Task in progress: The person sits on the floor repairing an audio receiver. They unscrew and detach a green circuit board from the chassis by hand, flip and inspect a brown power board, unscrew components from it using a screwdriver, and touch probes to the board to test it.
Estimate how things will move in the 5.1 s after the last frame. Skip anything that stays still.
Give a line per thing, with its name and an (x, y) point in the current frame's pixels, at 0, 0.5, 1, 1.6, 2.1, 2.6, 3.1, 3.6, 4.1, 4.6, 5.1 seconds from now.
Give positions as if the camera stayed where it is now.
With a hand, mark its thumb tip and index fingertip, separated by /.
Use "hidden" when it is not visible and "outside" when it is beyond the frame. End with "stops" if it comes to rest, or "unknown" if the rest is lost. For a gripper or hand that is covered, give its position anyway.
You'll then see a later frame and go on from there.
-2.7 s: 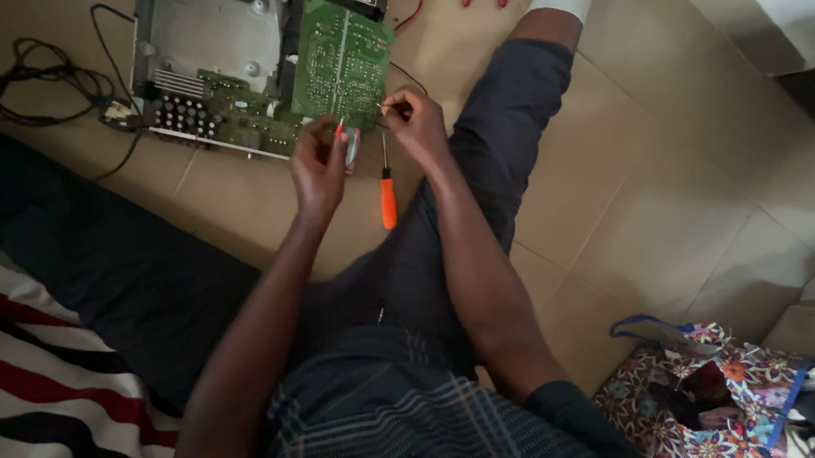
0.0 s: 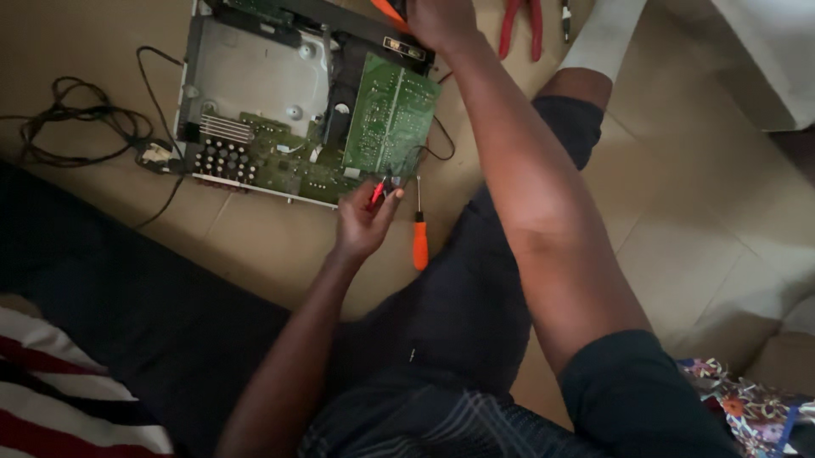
red multimeter probe: (377, 193) (377, 197) (376, 197) (385, 201) (396, 210) (395, 197) (367, 196) (381, 202) (381, 199) (389, 192) (390, 192)
black multimeter probe: (388, 186) (390, 189) (389, 189) (410, 196) (433, 203) (449, 178) (432, 185) (427, 191) stops
left hand: (399, 193)/(392, 201) (400, 195)/(386, 206) (399, 195)/(389, 204) (403, 200)/(398, 204) (413, 208)/(412, 199) (396, 202)/(407, 195) (369, 200)/(364, 195) (381, 204)/(375, 199) (383, 206)/(377, 194) (389, 199)/(384, 189) (389, 198)/(385, 187)

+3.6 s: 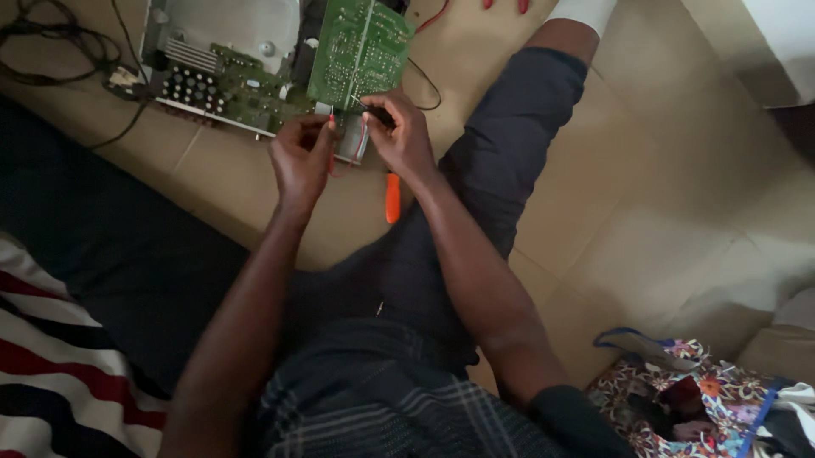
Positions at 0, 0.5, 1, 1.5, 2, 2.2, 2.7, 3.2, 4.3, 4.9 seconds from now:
red multimeter probe: (331, 123) (333, 123) (339, 113) (339, 113) (338, 111) (340, 111) (349, 117) (344, 107) hidden hidden
black multimeter probe: (377, 112) (367, 113) (369, 112) (372, 109) (373, 107) (375, 107) (387, 105) (377, 108) (371, 123) (377, 143)
left hand: (330, 125)/(326, 120) (334, 130)/(330, 118) (338, 120)/(335, 110) (338, 118)/(336, 108) (337, 118)/(335, 107) (337, 118)/(335, 107) (349, 125)/(344, 109) (346, 117)/(344, 106) (356, 122)/(355, 114) (341, 161)/(339, 152)
right hand: (365, 116)/(366, 101) (357, 117)/(354, 102) (360, 113)/(358, 100) (363, 110)/(360, 98) (363, 109)/(360, 96) (364, 109)/(363, 96) (371, 106)/(376, 94) (366, 115)/(370, 101) (366, 130)/(362, 116) (366, 145)/(362, 134)

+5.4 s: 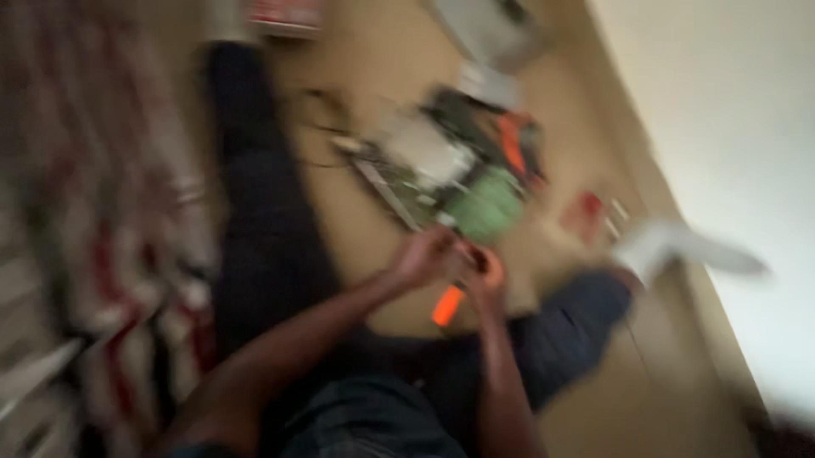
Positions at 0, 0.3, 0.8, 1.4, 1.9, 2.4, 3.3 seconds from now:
green and brown power circuit board: (484, 205) (484, 205) (484, 205) (483, 204) (492, 204) (507, 264) (420, 243)
red multimeter probe: hidden hidden (510, 245) (523, 256) (514, 251) (510, 252) (503, 253)
black multimeter probe: (472, 263) (478, 266) (518, 254) (523, 263) hidden hidden (503, 276)
left hand: (457, 249)/(459, 241) (469, 258)/(479, 247) (442, 208)/(437, 192) (443, 208)/(443, 205) (443, 214)/(444, 210) (449, 283)/(475, 275) (383, 215)/(407, 222)
right hand: (465, 254)/(468, 248) (466, 264)/(469, 257) (505, 250)/(510, 243) (520, 257)/(528, 251) (519, 248)/(531, 244) (505, 287)/(502, 266) (464, 249)/(464, 240)

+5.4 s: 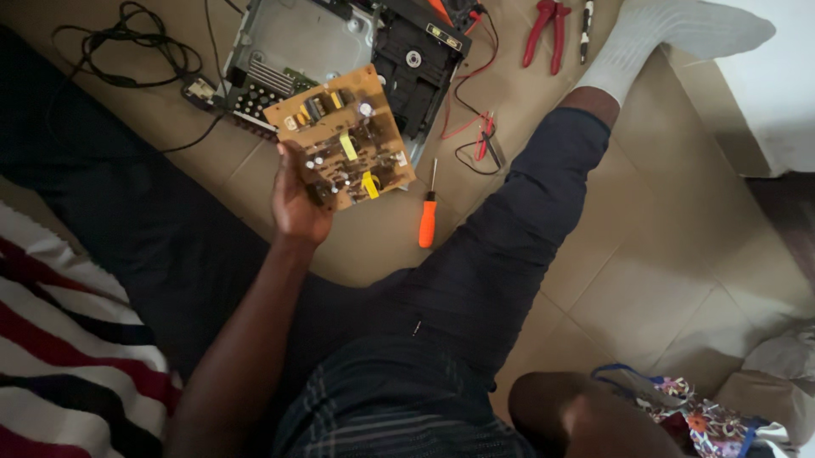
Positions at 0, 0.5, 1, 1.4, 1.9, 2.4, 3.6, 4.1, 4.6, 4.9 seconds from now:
green and brown power circuit board: (341, 140) (343, 142) (338, 140) (335, 135) (345, 135) (352, 145) (332, 132) (321, 120) (315, 113) (319, 113)
orange-handled screwdriver: (429, 210) (429, 210) (429, 210) (429, 210) (435, 213) (445, 201) (461, 182) (444, 184) (440, 171) (464, 171)
left hand: (279, 145)/(311, 130) (279, 148)/(307, 144) (277, 157)/(308, 145) (275, 152)/(306, 125) (290, 150)/(324, 127) (292, 147)/(326, 125) (288, 150)/(313, 132) (279, 153)/(295, 133) (268, 137)/(289, 119) (270, 136)/(293, 122)

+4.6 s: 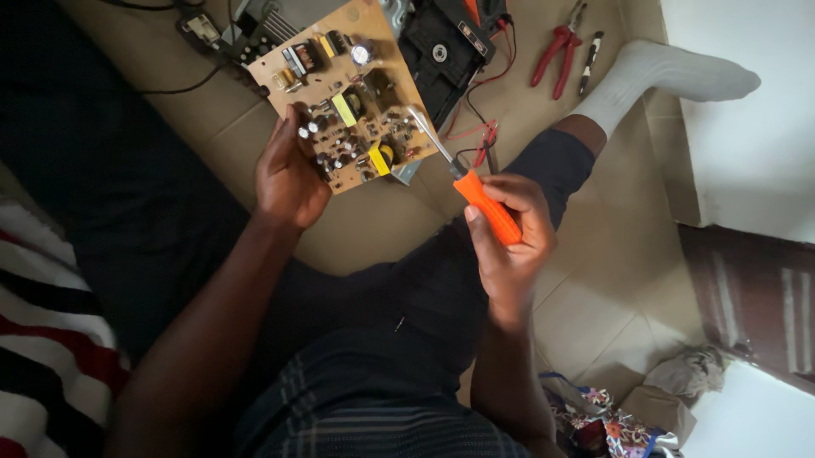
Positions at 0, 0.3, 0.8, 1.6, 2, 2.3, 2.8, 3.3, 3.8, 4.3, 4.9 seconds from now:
green and brown power circuit board: (344, 95) (345, 97) (338, 95) (422, 104) (414, 94) (406, 95) (463, 103) (452, 144) (429, 164) (429, 156) (405, 122)
orange-handled screwdriver: (471, 186) (499, 193) (492, 171) (560, 178) (548, 166) (539, 159) (592, 151) (597, 159) (565, 159) (565, 120) (543, 85)
left hand: (286, 111)/(313, 96) (286, 110)/(315, 99) (290, 105)/(310, 89) (355, 87)/(400, 74) (338, 89)/(384, 66) (330, 92)/(375, 69) (395, 188)/(366, 69) (406, 151)/(398, 101) (417, 183)/(415, 103) (413, 187)/(416, 159) (403, 176)/(410, 156)
right hand: (472, 204)/(488, 190) (510, 217)/(527, 196) (483, 199)/(501, 166) (520, 170)/(517, 160) (496, 156)/(493, 143) (486, 150)/(482, 140) (531, 143)/(546, 123) (527, 165)/(541, 139) (505, 170)/(513, 147) (516, 106)/(509, 115) (496, 121)/(516, 76)

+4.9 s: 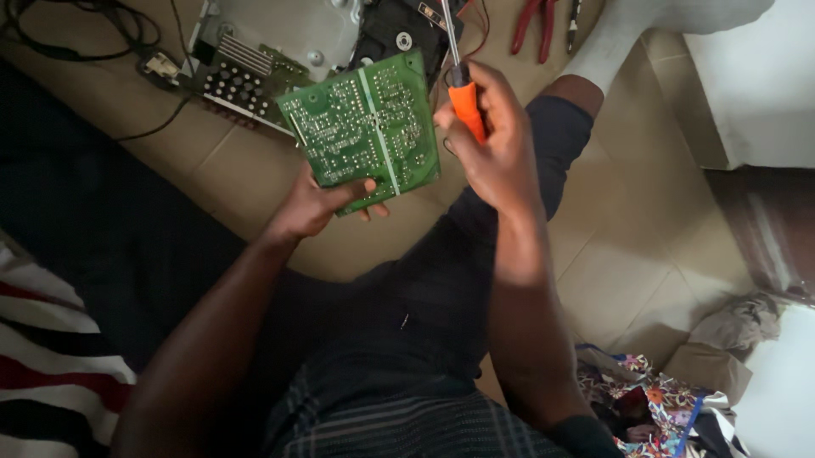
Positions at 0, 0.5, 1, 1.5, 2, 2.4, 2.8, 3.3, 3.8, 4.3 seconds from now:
green and brown power circuit board: (363, 131) (352, 123) (329, 103) (315, 97) (309, 96) (303, 94) (309, 90) (322, 101) (327, 106) (330, 107)
orange-handled screwdriver: (461, 84) (446, 143) (487, 132) (466, 174) (461, 162) (494, 159) (499, 161) (438, 199) (447, 165) (450, 165)
left hand: (370, 185)/(376, 163) (362, 178)/(368, 159) (346, 164)/(354, 145) (336, 156)/(346, 135) (330, 153)/(337, 125) (328, 150)/(334, 122) (340, 150)/(338, 131) (343, 155)/(342, 134) (349, 160)/(351, 143) (352, 160)/(355, 146)
right hand: (446, 118)/(457, 68) (455, 160)/(462, 130) (503, 159)/(528, 137) (488, 190)/(519, 165) (490, 176)/(510, 154) (528, 176)/(545, 159) (548, 158)/(525, 153) (436, 199)/(440, 180) (415, 146)/(420, 140) (416, 152)/(427, 134)

